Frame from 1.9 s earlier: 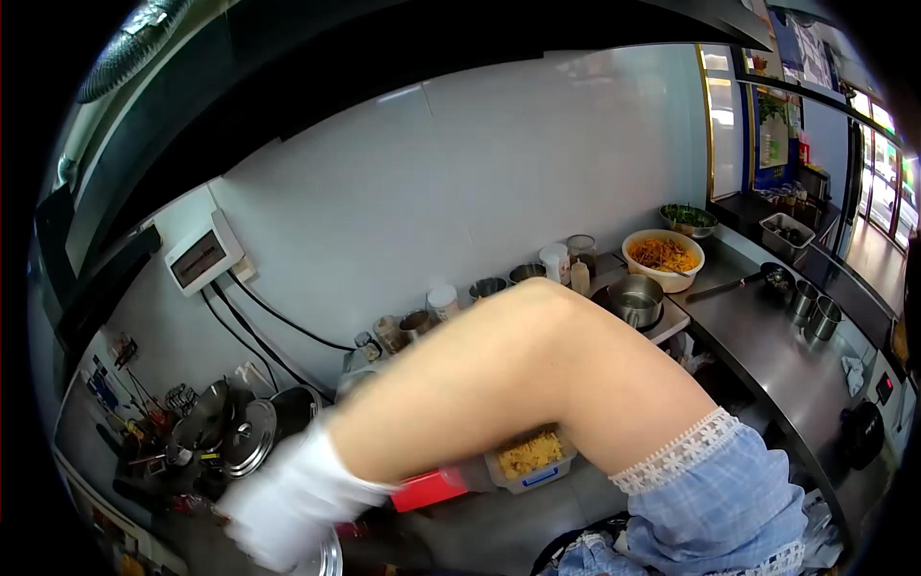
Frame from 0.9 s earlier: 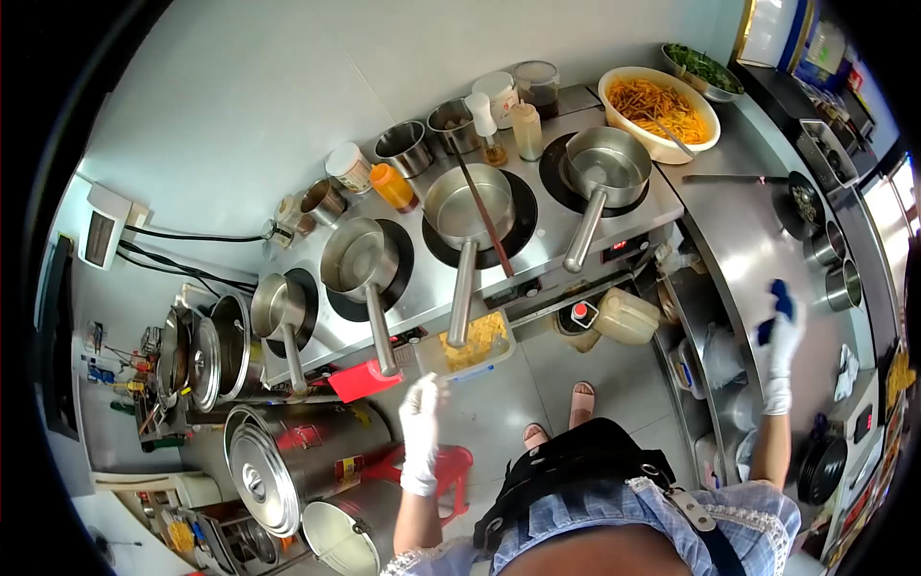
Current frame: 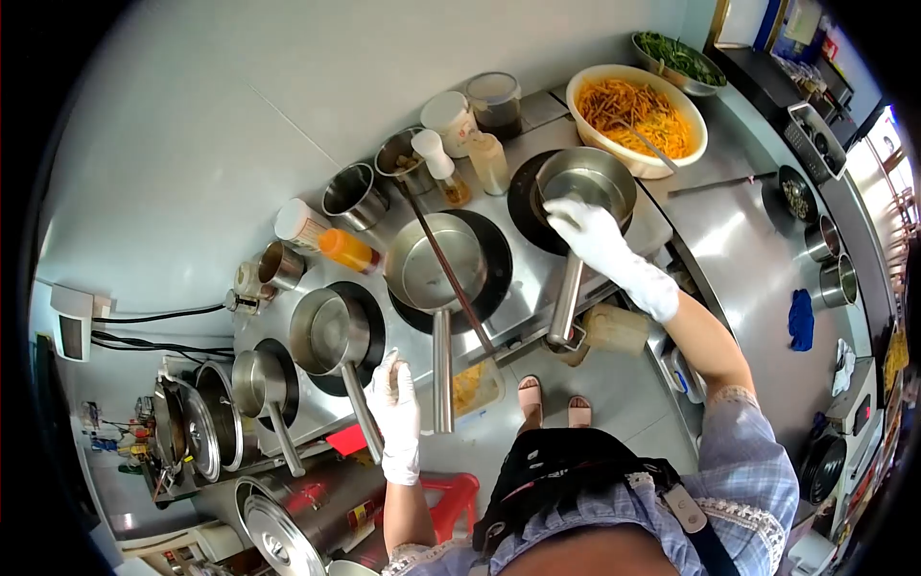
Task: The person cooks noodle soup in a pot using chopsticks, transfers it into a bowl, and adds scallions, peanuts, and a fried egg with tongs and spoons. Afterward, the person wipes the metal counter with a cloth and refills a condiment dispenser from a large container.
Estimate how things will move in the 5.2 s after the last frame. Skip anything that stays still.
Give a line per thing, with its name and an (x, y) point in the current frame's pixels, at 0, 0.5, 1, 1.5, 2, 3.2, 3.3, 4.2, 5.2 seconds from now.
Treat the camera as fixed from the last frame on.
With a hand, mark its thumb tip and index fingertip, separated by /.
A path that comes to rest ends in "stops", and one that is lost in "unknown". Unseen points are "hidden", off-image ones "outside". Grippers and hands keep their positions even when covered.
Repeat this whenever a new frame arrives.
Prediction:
translucent squeeze bottle: (489, 167) (485, 173) (549, 250) (738, 310) (795, 347) (774, 297) (772, 297) (793, 327) (771, 274)
beige nozzle cap: (481, 143) (479, 147) (578, 210) (778, 295) (834, 315) (803, 286) (796, 290) (820, 336) (787, 353)
left hand: (406, 370)/(398, 356) (413, 297)/(409, 279) (578, 266)/(539, 201) (757, 331)/(763, 280) (807, 349)/(812, 305) (784, 301)/(793, 269) (782, 301)/(792, 273) (818, 308)/(812, 339) (782, 291)/(781, 258)
right hand: (555, 223)/(553, 208) (468, 160)/(489, 136) (553, 226)/(593, 208) (768, 304)/(785, 288) (831, 332)/(831, 299) (810, 301)/(811, 280) (807, 311)/(804, 295) (819, 361)/(830, 341) (785, 360)/(795, 340)

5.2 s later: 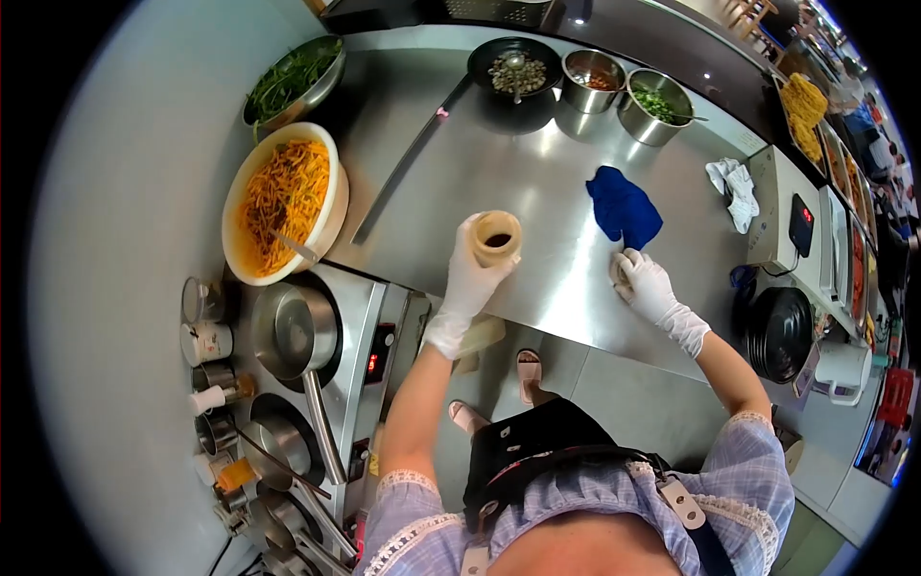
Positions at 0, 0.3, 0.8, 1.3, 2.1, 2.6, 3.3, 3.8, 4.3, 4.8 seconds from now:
large plastic jug of dark sauce: hidden hidden (429, 373) (436, 369) (450, 492) (614, 428) (613, 312) (616, 305) (653, 321) (627, 368)
red screw cap: hidden hidden (423, 373) (432, 375) (440, 476) (605, 371) (624, 276) (713, 211) (687, 279) (687, 276)
left hand: (517, 260)/(488, 218) (489, 273)/(447, 245) (447, 391)/(439, 384) (449, 379)/(447, 371) (451, 489)/(450, 484) (618, 391)/(610, 379) (628, 352)/(624, 353) (625, 352)/(617, 353) (654, 351)/(661, 354) (803, 445)/(770, 440)
right hand: (621, 288)/(618, 256) (616, 303)/(621, 261) (537, 415)/(530, 407) (569, 428)/(569, 422) (570, 462)/(570, 447) (703, 327)/(691, 299) (634, 297)/(657, 277) (720, 255)/(717, 213) (683, 292)/(698, 274) (597, 332)/(583, 324)

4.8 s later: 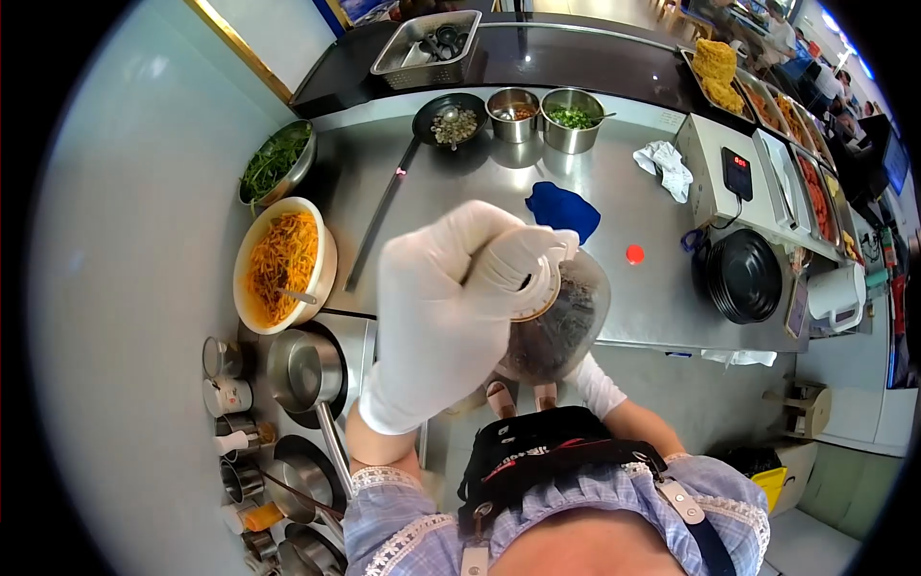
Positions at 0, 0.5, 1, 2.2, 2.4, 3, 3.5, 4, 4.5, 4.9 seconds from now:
large plastic jug of dark sauce: (547, 314) (533, 332) (520, 324) (501, 314) (502, 314) (502, 312) (504, 314) (504, 314) (503, 313) (538, 313)
left hand: (546, 231)/(543, 250) (499, 294)/(499, 292) (483, 289)/(476, 291) (455, 269)/(454, 270) stops
right hand: (555, 318)/(540, 314) (534, 325)/(517, 321) (580, 340)/(563, 337) (581, 329)/(564, 328) (581, 328)/(563, 328) (589, 329)/(570, 329) (593, 328)/(575, 330) stops

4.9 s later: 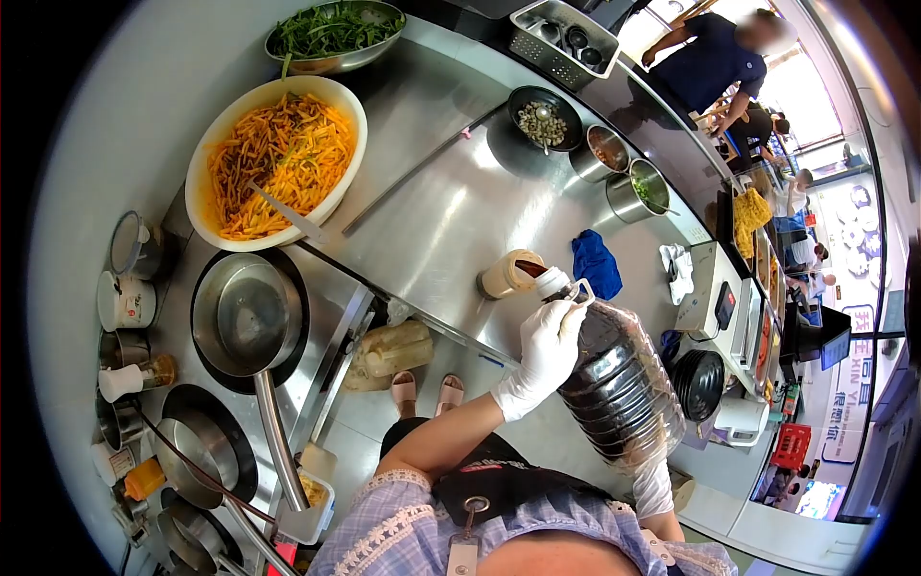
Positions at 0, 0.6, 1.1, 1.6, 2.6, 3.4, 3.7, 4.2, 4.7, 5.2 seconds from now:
large plastic jug of dark sauce: (616, 382) (616, 382) (616, 383) (616, 382) (616, 381) (609, 376) (635, 386) (729, 367) (660, 337) (650, 336)
red screw cap: (634, 332) (634, 332) (634, 332) (634, 332) (634, 332) (634, 332) (634, 332) (634, 329) (713, 330) (693, 329)
right hand: (645, 406)/(633, 403) (644, 404)/(632, 402) (643, 403)/(632, 401) (644, 403)/(633, 402) (645, 402)/(634, 402) (596, 385)/(588, 384) (586, 371)/(582, 371) (634, 334)/(641, 322) (716, 345)/(714, 321) (689, 346)/(691, 326)

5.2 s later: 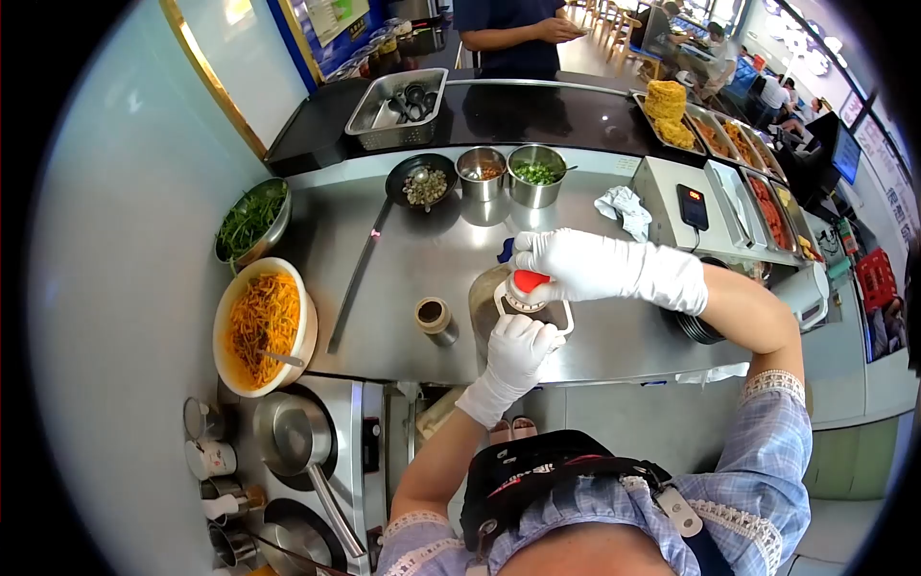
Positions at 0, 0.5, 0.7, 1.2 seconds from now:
right hand: (530, 297)/(524, 278) (520, 295)/(539, 268) (531, 292)/(517, 275) (529, 312)/(536, 282)

